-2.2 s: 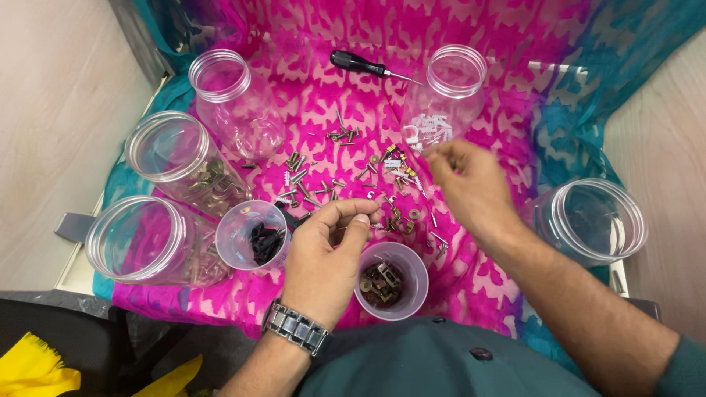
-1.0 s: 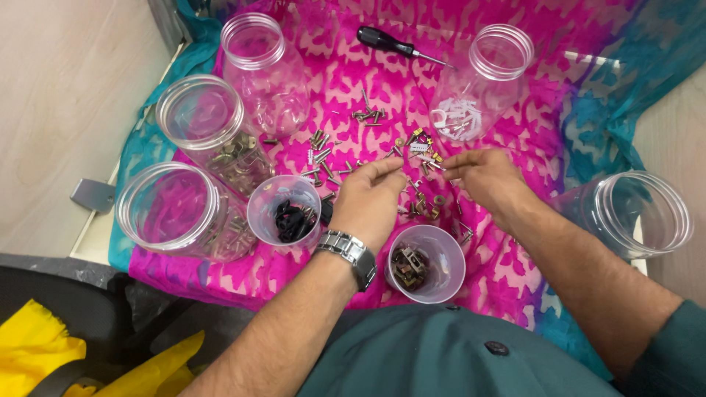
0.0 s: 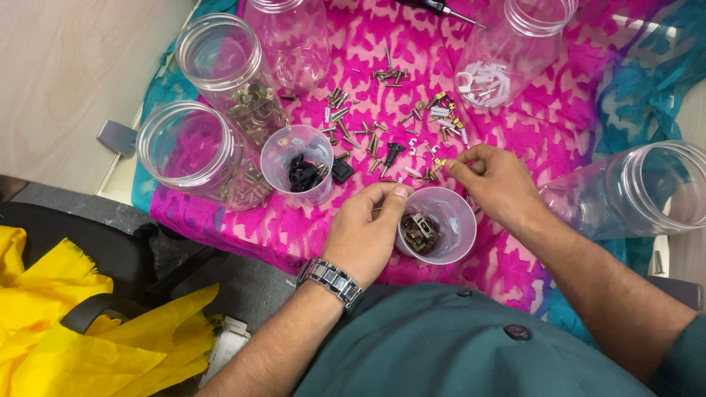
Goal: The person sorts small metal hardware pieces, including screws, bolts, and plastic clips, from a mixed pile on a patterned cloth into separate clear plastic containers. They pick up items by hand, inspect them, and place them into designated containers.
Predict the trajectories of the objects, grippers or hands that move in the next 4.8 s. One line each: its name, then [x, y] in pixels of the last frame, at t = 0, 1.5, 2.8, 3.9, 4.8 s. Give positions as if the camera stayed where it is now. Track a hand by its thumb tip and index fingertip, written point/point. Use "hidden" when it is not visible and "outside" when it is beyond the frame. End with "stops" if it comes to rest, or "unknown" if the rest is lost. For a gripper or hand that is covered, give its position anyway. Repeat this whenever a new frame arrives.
black plastic fitting: [394, 153] [394, 153] [391, 163] [377, 155] hidden
left hand: [401, 191]/[408, 198] [403, 191]/[414, 185] [384, 225]/[382, 214] [368, 177]/[360, 164] [296, 172]/[317, 168]
right hand: [453, 169]/[462, 169] [463, 194]/[480, 212] [402, 170]/[403, 150] [399, 156]/[395, 147] [386, 120]/[352, 128]

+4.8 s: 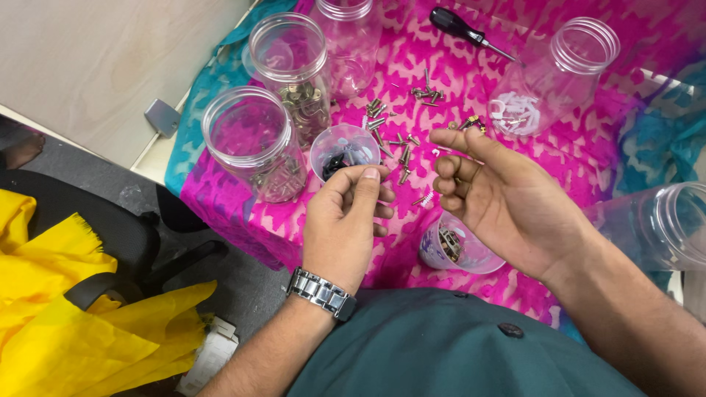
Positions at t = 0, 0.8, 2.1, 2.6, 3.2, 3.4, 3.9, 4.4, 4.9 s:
handful of mixed screws and small hardware: [472, 125] [472, 125] [472, 125] [477, 137] [471, 156] [463, 172] [484, 181] stops
left hand: [372, 174]/[387, 173] [443, 213]/[449, 210] [442, 209]/[444, 192] [439, 195]/[446, 183] [439, 192]/[448, 184] [446, 194]/[449, 183] [434, 199]/[437, 188] [429, 199]/[433, 188] [431, 195]/[435, 186]
right hand: [474, 133]/[432, 137] [648, 152]/[546, 149] [505, 173]/[506, 147] [495, 151]/[493, 126] [480, 165]/[469, 144] [468, 176]/[459, 152] [479, 192]/[478, 173] [483, 198]/[481, 182] [483, 197]/[482, 180]

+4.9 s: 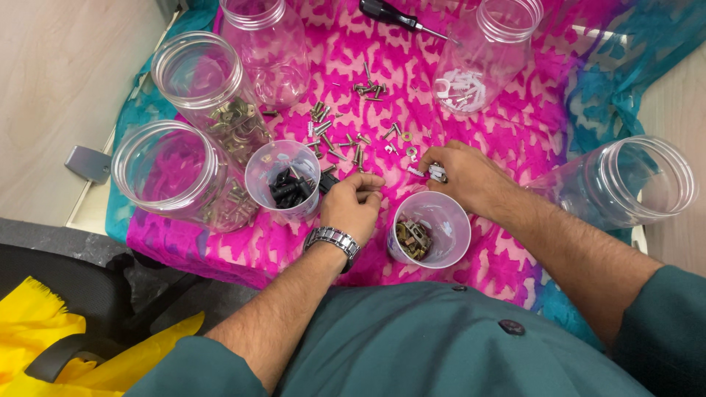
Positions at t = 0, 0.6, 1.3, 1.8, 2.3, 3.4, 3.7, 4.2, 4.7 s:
handful of mixed screws and small hardware: [437, 172] [445, 163] [433, 112] [410, 121] [403, 138] [416, 138] [410, 143] [414, 150] [425, 149]
small white plastic clip: hidden hidden hidden hidden hidden hidden hidden [427, 152] [469, 90]
left hand: [376, 193]/[381, 183] [375, 192]/[378, 181] [398, 101]/[409, 112] [386, 111]/[417, 109] [387, 101]/[412, 90] [387, 96]/[447, 78] [388, 113]/[435, 97] [389, 118]/[440, 96] [401, 116]/[442, 105]
right hand: [429, 187]/[426, 169] [435, 175]/[431, 166] [421, 118]/[418, 111] [399, 128]/[391, 111] [415, 129]/[395, 118] [437, 148]/[427, 118] [430, 151]/[430, 127] [441, 167]/[436, 139] [477, 108]/[475, 88]

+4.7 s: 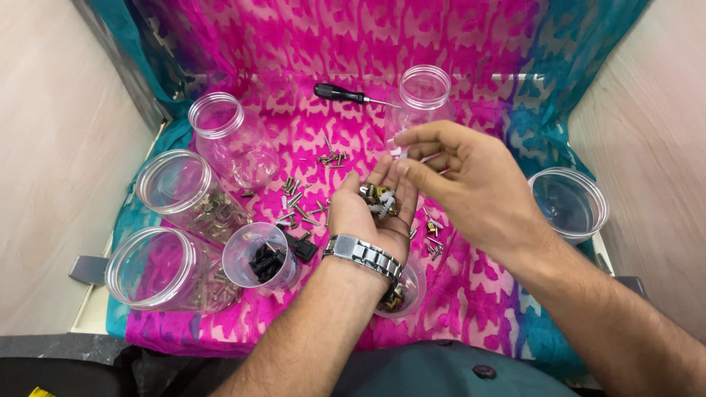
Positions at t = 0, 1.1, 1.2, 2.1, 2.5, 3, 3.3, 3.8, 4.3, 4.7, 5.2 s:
handful of mixed screws and small hardware: [379, 201] [374, 188] [375, 186] [376, 183] [373, 188] [367, 194] [361, 188] [355, 186] [355, 183] [355, 190] [368, 193]
white ribbed wall plug: hidden hidden hidden hidden hidden [388, 197] [387, 195] [384, 177] hidden hidden hidden
white ribbed wall plug: hidden hidden hidden hidden hidden [380, 212] [377, 206] [371, 201] [369, 194] [388, 142] [421, 79]
white ribbed wall plug: hidden hidden hidden hidden hidden [365, 202] [359, 198] [353, 197] [353, 195] [355, 200] [366, 203]
left hand: [354, 176]/[386, 161] [350, 161]/[385, 146] [349, 161]/[387, 143] [347, 160]/[389, 138] [342, 166]/[380, 145] [338, 170]/[377, 149] [330, 166]/[368, 141] [322, 161]/[363, 134] [323, 160]/[363, 134] [328, 167]/[361, 146] [345, 169]/[375, 154]
right hand: [405, 166]/[402, 150] [413, 98]/[405, 86] [404, 126]/[395, 115] [398, 195]/[389, 170] [397, 199]/[392, 176] [389, 215]/[381, 179] [386, 210]/[380, 184] [382, 186]/[377, 168] [385, 200]/[380, 181] [408, 142]/[396, 155] [433, 78]/[426, 90]

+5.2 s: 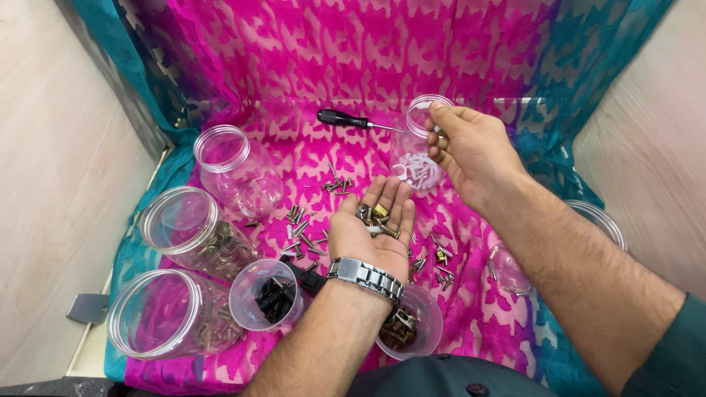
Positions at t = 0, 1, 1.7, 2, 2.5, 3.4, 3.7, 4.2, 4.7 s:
handful of mixed screws and small hardware: [375, 219] [368, 219] [368, 220] [362, 198] [383, 192] [393, 216] [390, 215] [382, 213] [377, 204]
white ribbed wall plug: [374, 229] [368, 229] [367, 230] [362, 209] [387, 203] [431, 142] [434, 99] hidden hidden
round-headed metal bolt: [388, 230] [383, 231] [384, 231] [381, 210] [391, 217] [406, 228] [404, 227] [394, 226] [395, 213]
left hand: [351, 195]/[381, 180] [345, 197]/[374, 180] [344, 196]/[375, 177] [333, 175]/[371, 150] [353, 170]/[395, 147] [370, 190]/[399, 176] [368, 190]/[397, 175] [359, 186]/[392, 169] [349, 179]/[388, 156]
right hand: [436, 105]/[430, 117] [452, 102]/[453, 81] [449, 91]/[441, 81] [416, 173]/[399, 156] [390, 222]/[383, 192] [439, 142]/[432, 140] [438, 104]/[431, 94] [433, 118]/[428, 101] [388, 233]/[390, 197]

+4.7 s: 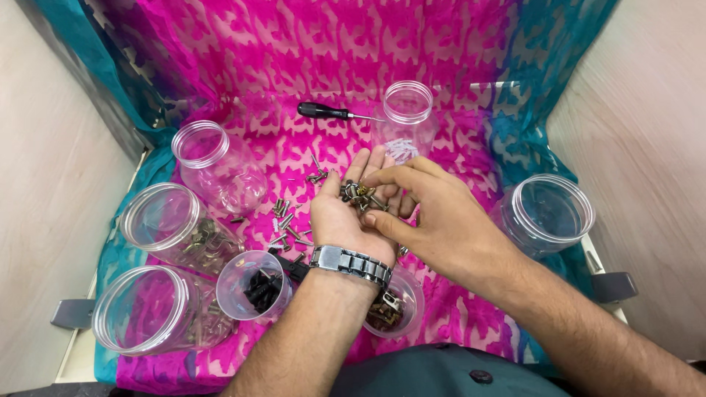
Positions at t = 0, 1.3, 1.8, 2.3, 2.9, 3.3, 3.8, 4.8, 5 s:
handful of mixed screws and small hardware: [359, 195] [369, 223] [387, 241] [361, 245] [324, 263] hidden hidden [335, 235] [346, 220]
round-headed metal bolt: [376, 203] [424, 177] [437, 195] [426, 202] [326, 219] [178, 280] [92, 300] hidden hidden
left hand: [328, 172]/[366, 147] [345, 200]/[375, 179] [359, 217]/[389, 193] [333, 224]/[362, 194] [314, 238]/[326, 234] [271, 246]/[297, 236] [324, 254]/[359, 247] [316, 206]/[355, 193] [319, 194]/[364, 178]
right hand: [367, 222]/[368, 186] [449, 176]/[431, 177] [457, 201]/[444, 193] [445, 206]/[421, 194] [332, 220]/[321, 209] [172, 300]/[171, 269] [89, 320]/[89, 289] [345, 229]/[340, 212] [369, 237]/[364, 210]

